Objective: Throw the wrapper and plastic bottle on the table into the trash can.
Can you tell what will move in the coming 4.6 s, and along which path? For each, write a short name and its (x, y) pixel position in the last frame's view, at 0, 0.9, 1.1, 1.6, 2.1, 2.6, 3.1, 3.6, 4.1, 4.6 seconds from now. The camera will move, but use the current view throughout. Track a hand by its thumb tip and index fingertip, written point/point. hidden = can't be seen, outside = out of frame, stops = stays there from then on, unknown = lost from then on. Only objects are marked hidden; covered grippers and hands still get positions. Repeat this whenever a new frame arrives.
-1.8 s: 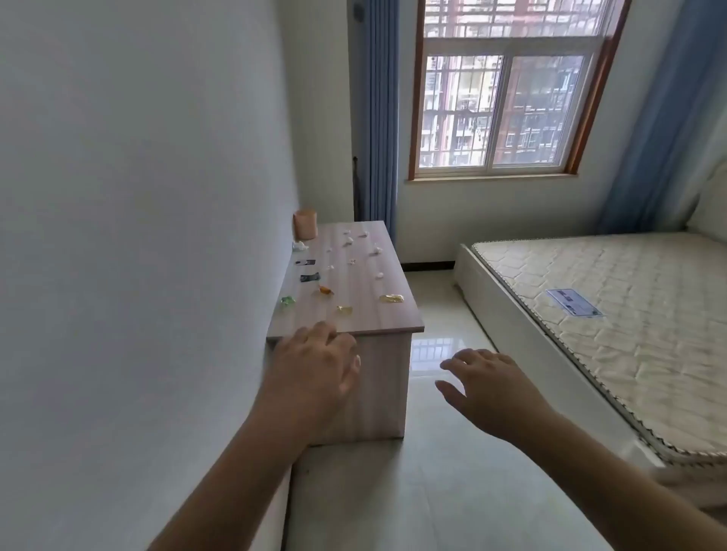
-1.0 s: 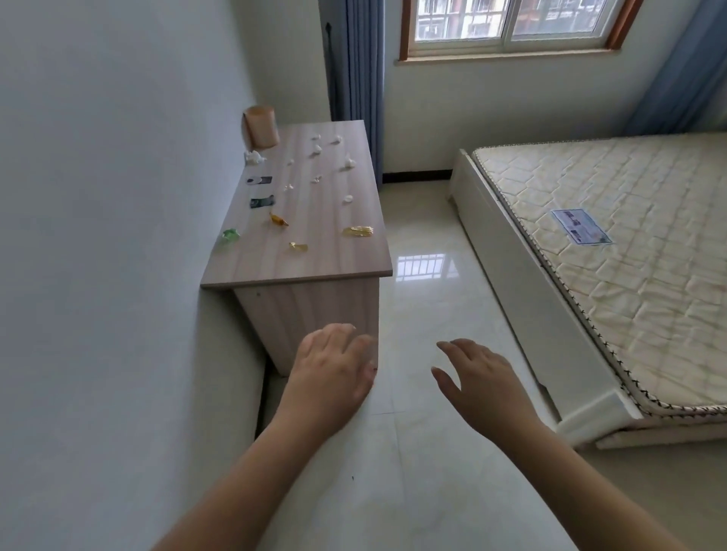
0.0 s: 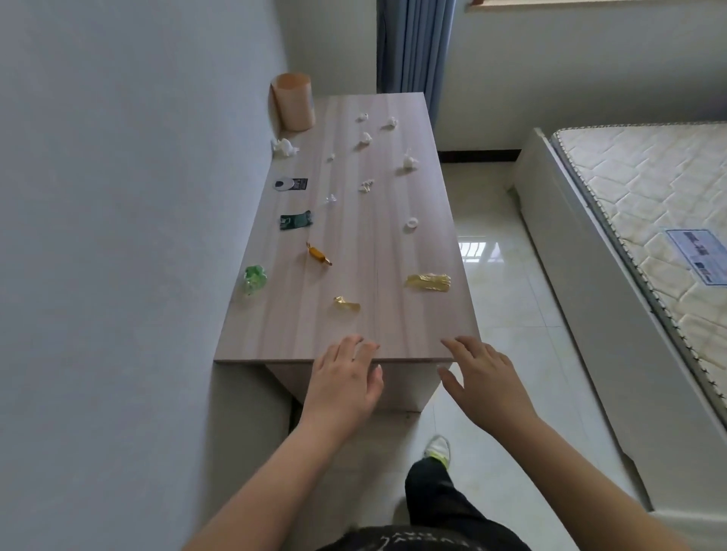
large gold wrapper: (428, 282) (415, 287) (415, 281) (417, 267) hidden hidden hidden hidden hidden hidden
small orange plastic bottle: (318, 255) (318, 255) (318, 255) (318, 255) (318, 255) (318, 255) (314, 252) (338, 260) (381, 244) (466, 255)
left hand: (377, 368)/(375, 346) (373, 304)/(346, 284) (371, 307)/(346, 296) (358, 305)/(349, 310) (338, 305)/(337, 303) (276, 286)/(277, 273) (268, 272)/(247, 261) (266, 289)/(258, 288) (321, 269)/(312, 283) (413, 257)/(404, 272)
right hand: (443, 366)/(446, 339) (418, 290)/(419, 282) (418, 282)/(424, 285) (420, 266)/(419, 274) (409, 260)/(402, 262) (360, 244)/(353, 248) (302, 248)/(316, 235) (332, 262)/(338, 265) (379, 240)/(373, 245) (472, 250)/(466, 255)

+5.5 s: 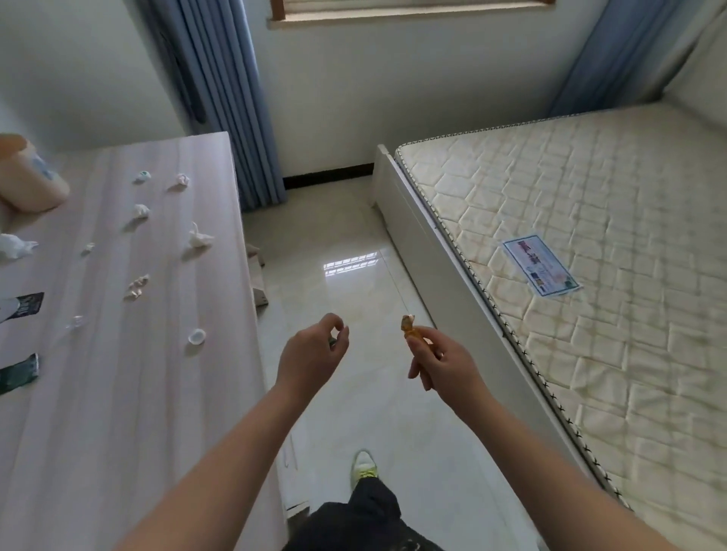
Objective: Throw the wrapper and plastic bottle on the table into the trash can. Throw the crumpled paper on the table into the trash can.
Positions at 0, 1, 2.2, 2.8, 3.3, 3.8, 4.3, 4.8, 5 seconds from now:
crumpled light green wrapper: (334, 339) (247, 263) (115, 152) (71, 153) (45, 154) (41, 171) outside (27, 176) (27, 176)
small orange plastic bottle: (411, 332) (338, 212) (149, 92) (68, 105) outside hidden hidden hidden hidden
left hand: (346, 329)/(340, 331) (249, 247)/(241, 259) (112, 131)/(107, 139) (62, 131)/(61, 134) (28, 124)/(30, 125) (21, 138)/(23, 144) outside outside (20, 138)/outside
right hand: (408, 337)/(403, 336) (319, 208)/(337, 224) (141, 97)/(159, 96) (70, 108)/(79, 103) outside outside (22, 114)/(9, 116) (56, 130)/(47, 133) (93, 153)/(87, 158)

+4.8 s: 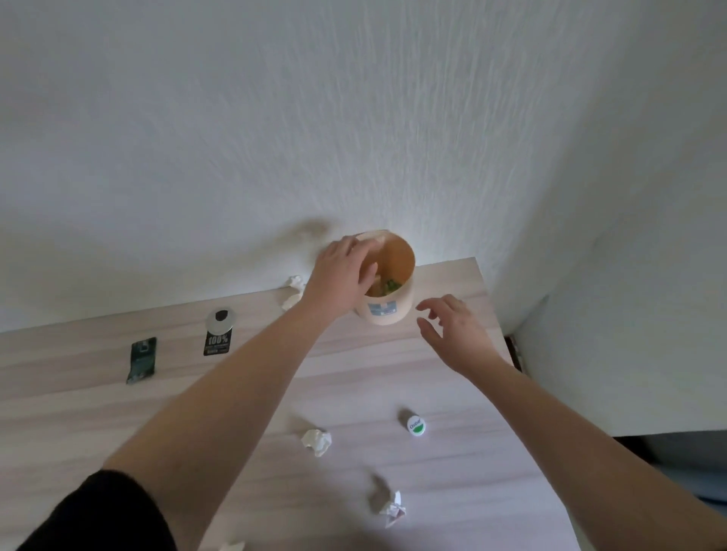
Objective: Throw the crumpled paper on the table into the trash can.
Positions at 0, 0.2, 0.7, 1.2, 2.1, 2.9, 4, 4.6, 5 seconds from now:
white and green bottle cap: (416, 425) (416, 425) (413, 439) hidden hidden hidden hidden hidden hidden
crumpled paper with red marks: (393, 508) (393, 508) (393, 508) (389, 516) (342, 460) hidden hidden hidden hidden
large crumpled white tissue: (293, 291) (293, 291) (293, 291) (293, 291) (293, 291) (293, 291) (305, 296) (318, 287) (367, 240)
left hand: (371, 263)/(373, 243) (335, 314)/(334, 291) (319, 459)/(328, 429) (288, 487)/(294, 478) outside (176, 459)/(159, 453) (210, 399)/(212, 402) (288, 318)/(279, 338) (338, 250)/(325, 271)
right hand: (421, 319)/(421, 307) (399, 371)/(403, 356) (409, 452)/(409, 436) (371, 487)/(380, 469) (332, 472)/(333, 473) (257, 394)/(274, 386) (303, 314)/(312, 303) (322, 296)/(337, 312) (366, 253)/(377, 255)

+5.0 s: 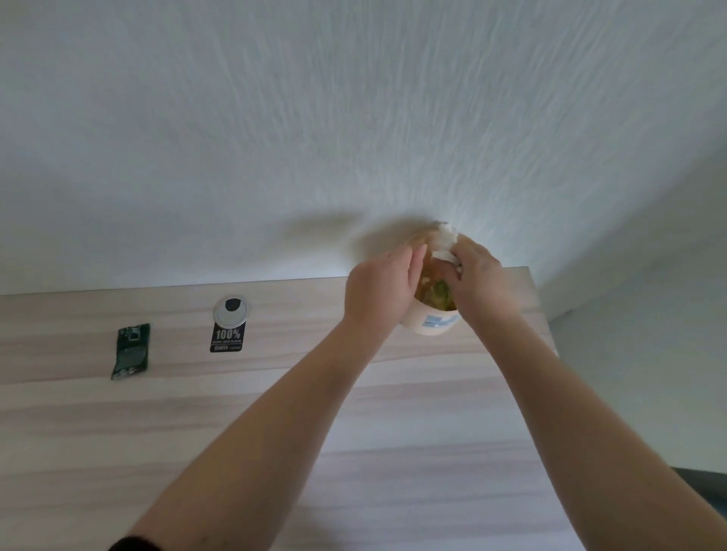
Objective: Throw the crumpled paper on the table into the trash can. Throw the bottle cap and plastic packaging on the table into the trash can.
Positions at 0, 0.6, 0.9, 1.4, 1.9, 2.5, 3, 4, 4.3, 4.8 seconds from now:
large crumpled white tissue: (443, 241) (448, 241) (449, 263) (449, 299) (449, 299) hidden hidden hidden hidden hidden
left hand: (415, 251)/(400, 277) (436, 240)/(425, 255) (453, 250)/(444, 245) (448, 304)/(446, 300) outside outside outside outside outside outside
right hand: (440, 257)/(449, 260) (457, 275)/(450, 263) (479, 279)/(475, 272) (503, 343)/(504, 316) outside/(439, 515) outside outside outside outside (14, 543)/(49, 496)

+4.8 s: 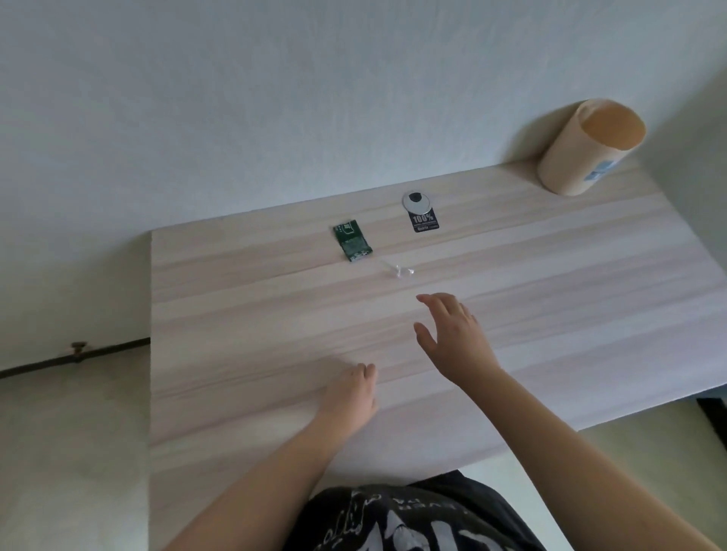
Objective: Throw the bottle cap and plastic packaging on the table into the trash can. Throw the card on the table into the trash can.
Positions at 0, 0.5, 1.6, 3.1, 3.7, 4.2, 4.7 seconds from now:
dark green plastic packet: (352, 240) (352, 240) (359, 295) outside outside outside outside
left hand: (368, 394)/(366, 381) (337, 288)/(349, 263) (365, 285)/(351, 305) outside outside outside outside
right hand: (419, 324)/(421, 298) (389, 275)/(399, 248) (436, 284)/(451, 302) outside outside outside outside

